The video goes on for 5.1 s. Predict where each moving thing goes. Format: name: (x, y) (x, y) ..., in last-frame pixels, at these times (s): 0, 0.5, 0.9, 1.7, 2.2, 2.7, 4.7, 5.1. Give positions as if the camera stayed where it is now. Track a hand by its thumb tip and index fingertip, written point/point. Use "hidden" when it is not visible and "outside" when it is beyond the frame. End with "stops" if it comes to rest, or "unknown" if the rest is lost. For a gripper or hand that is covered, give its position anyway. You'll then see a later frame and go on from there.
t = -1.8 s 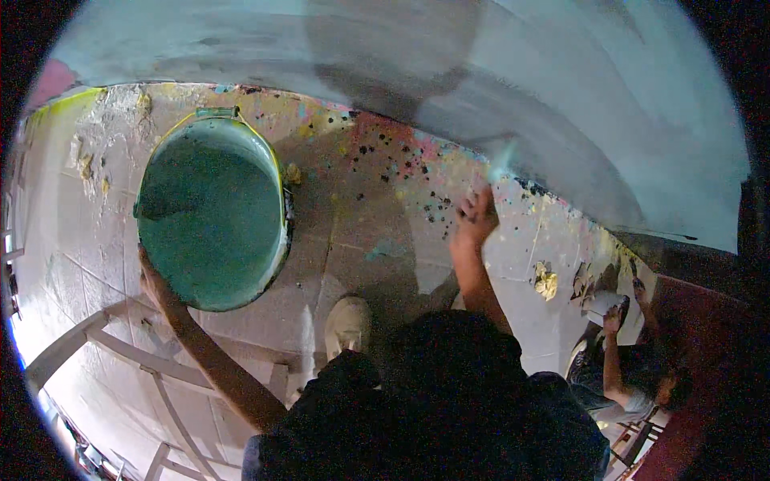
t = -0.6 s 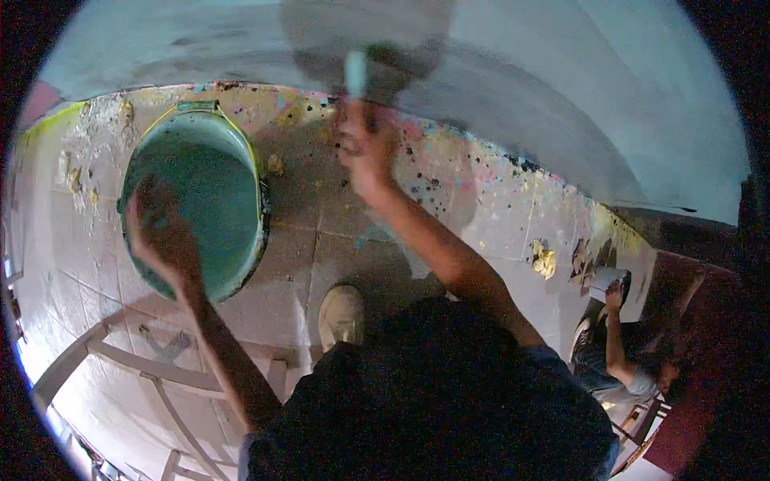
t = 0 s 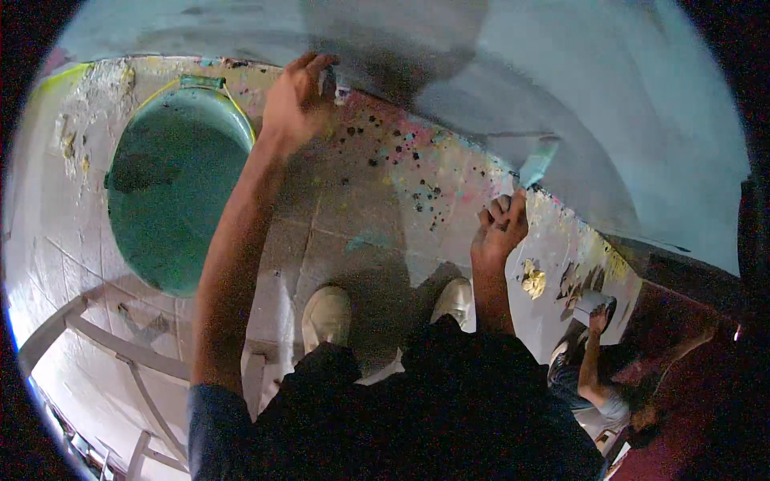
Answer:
teal-stained paintbrush: (532, 171) (347, 94) (553, 181) (360, 101) (418, 129) (401, 114) (484, 167) (404, 140)
left hand: (332, 76)/(332, 56) (301, 43)/(298, 33) (315, 51)/(314, 37) (300, 49)/(292, 36) (278, 109)/(255, 78) (287, 159)/(261, 120) (275, 163)/(252, 120) (267, 162)/(244, 124)
right hand: (517, 196)/(509, 183) (359, 106)/(370, 106) (540, 197)/(533, 192) (366, 123)/(366, 124) (414, 148)/(409, 146) (404, 138)/(397, 141) (467, 178)/(466, 171) (404, 159)/(399, 153)

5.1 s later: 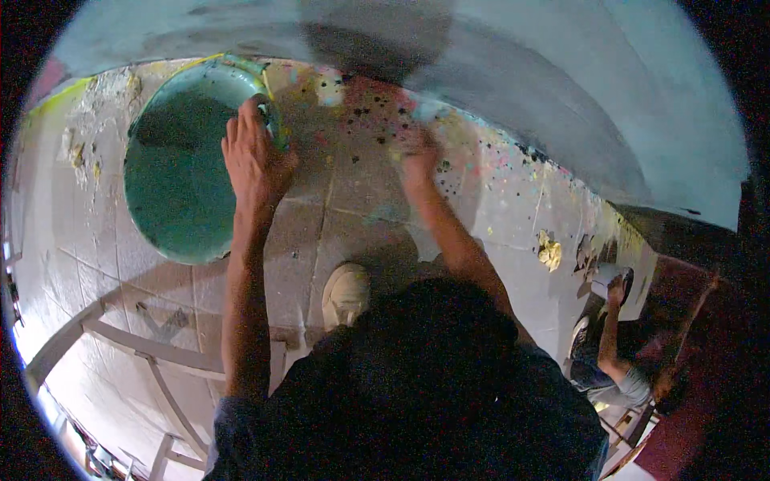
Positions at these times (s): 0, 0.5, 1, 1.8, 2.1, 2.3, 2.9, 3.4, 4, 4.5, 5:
teal paint bucket with yellow handle: (202, 161) (211, 148) (211, 142) (209, 141) (217, 150) stops
teal-stained paintbrush: (422, 118) (440, 126) (521, 184) (486, 185) (455, 176) (459, 164) (391, 117) (416, 147) (359, 106) (348, 78) (410, 94)
left hand: (292, 135)/(269, 98) (294, 129)/(268, 96) (293, 129)/(267, 98) (290, 127)/(264, 89) (306, 137)/(281, 101) (281, 137)/(250, 110) (58, 272)/(47, 262) (43, 329)/(36, 336) (51, 359)/(46, 358) (53, 371)/(48, 374) (76, 340)/(71, 331)
right hand: (423, 136)/(418, 131) (440, 153)/(437, 150) (518, 209)/(507, 207) (485, 215)/(474, 214) (466, 205)/(462, 210) (469, 190)/(462, 195) (414, 150)/(414, 166) (427, 174)/(422, 189) (371, 138)/(371, 153) (379, 124)/(361, 99) (435, 119)/(435, 118)

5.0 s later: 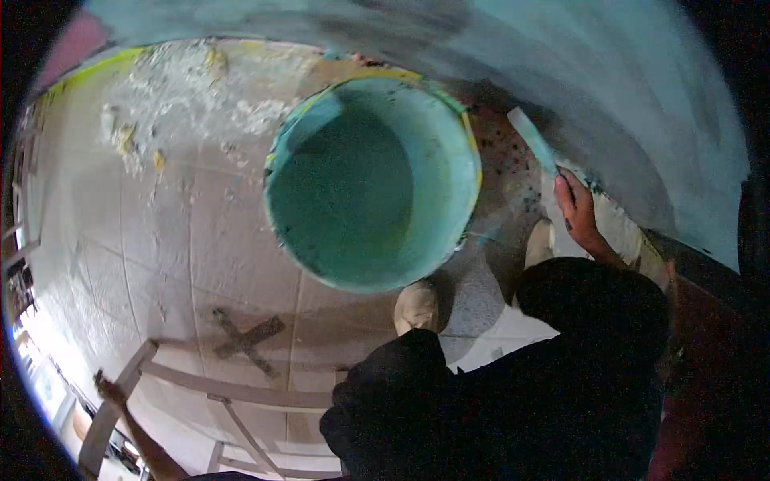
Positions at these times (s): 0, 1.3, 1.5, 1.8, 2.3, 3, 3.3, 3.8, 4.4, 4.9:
teal paint bucket with yellow handle: (372, 183) (372, 183) (372, 183) (372, 183) (372, 183) (379, 178) (342, 173) (342, 158) (333, 156) (333, 158)
teal-stained paintbrush: (538, 147) (487, 93) (467, 90) (429, 97) (397, 162) (378, 186) (392, 146) (356, 156) (331, 123) (342, 103)
left hand: (119, 366)/(112, 357) (245, 338)/(234, 333) (233, 340)/(225, 337) (219, 313)/(211, 310) (203, 294)/(198, 291) (303, 150)/(303, 130) (259, 148)/(261, 128) (268, 117)/(265, 99) (263, 117)/(262, 97) (269, 129)/(268, 104)
right hand: (560, 175)/(553, 170) (506, 126)/(503, 101) (493, 115)/(487, 90) (477, 116)/(470, 99) (448, 168)/(448, 152) (407, 197)/(408, 197) (411, 173)/(425, 188) (379, 164)/(396, 173) (350, 158)/(341, 185) (349, 138)/(332, 154)

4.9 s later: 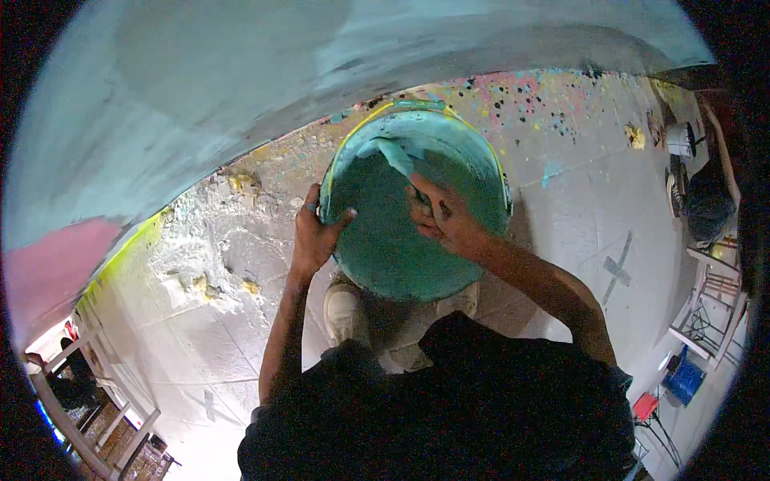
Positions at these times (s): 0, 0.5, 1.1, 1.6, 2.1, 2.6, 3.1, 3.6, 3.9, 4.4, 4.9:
teal paint bucket with yellow handle: (415, 202) (387, 214) (338, 238) (327, 240) (330, 239) (322, 243) (319, 244) (316, 245) (307, 248) (299, 262) (310, 255)
teal-stained paintbrush: (399, 161) (496, 145) (507, 91) (377, 103) (498, 75) (421, 90) (362, 119) (555, 78) (343, 106) (544, 73) (326, 112)
left hand: (353, 211)/(336, 192) (322, 231)/(305, 212) (254, 242)/(244, 212) (250, 252)/(239, 205) (253, 251)/(242, 203) (249, 262)/(237, 213) (246, 272)/(230, 224) (247, 275)/(232, 229) (240, 281)/(227, 238) (238, 294)/(221, 252) (238, 231)/(230, 193)
right hand: (425, 184)/(418, 202) (516, 190)/(510, 197) (506, 124)/(500, 120) (402, 134)/(401, 123) (487, 109)/(485, 109) (443, 123)/(439, 118) (385, 146)/(385, 141) (538, 100)/(534, 97) (379, 133)/(377, 116) (534, 101)/(531, 98) (359, 150)/(359, 144)

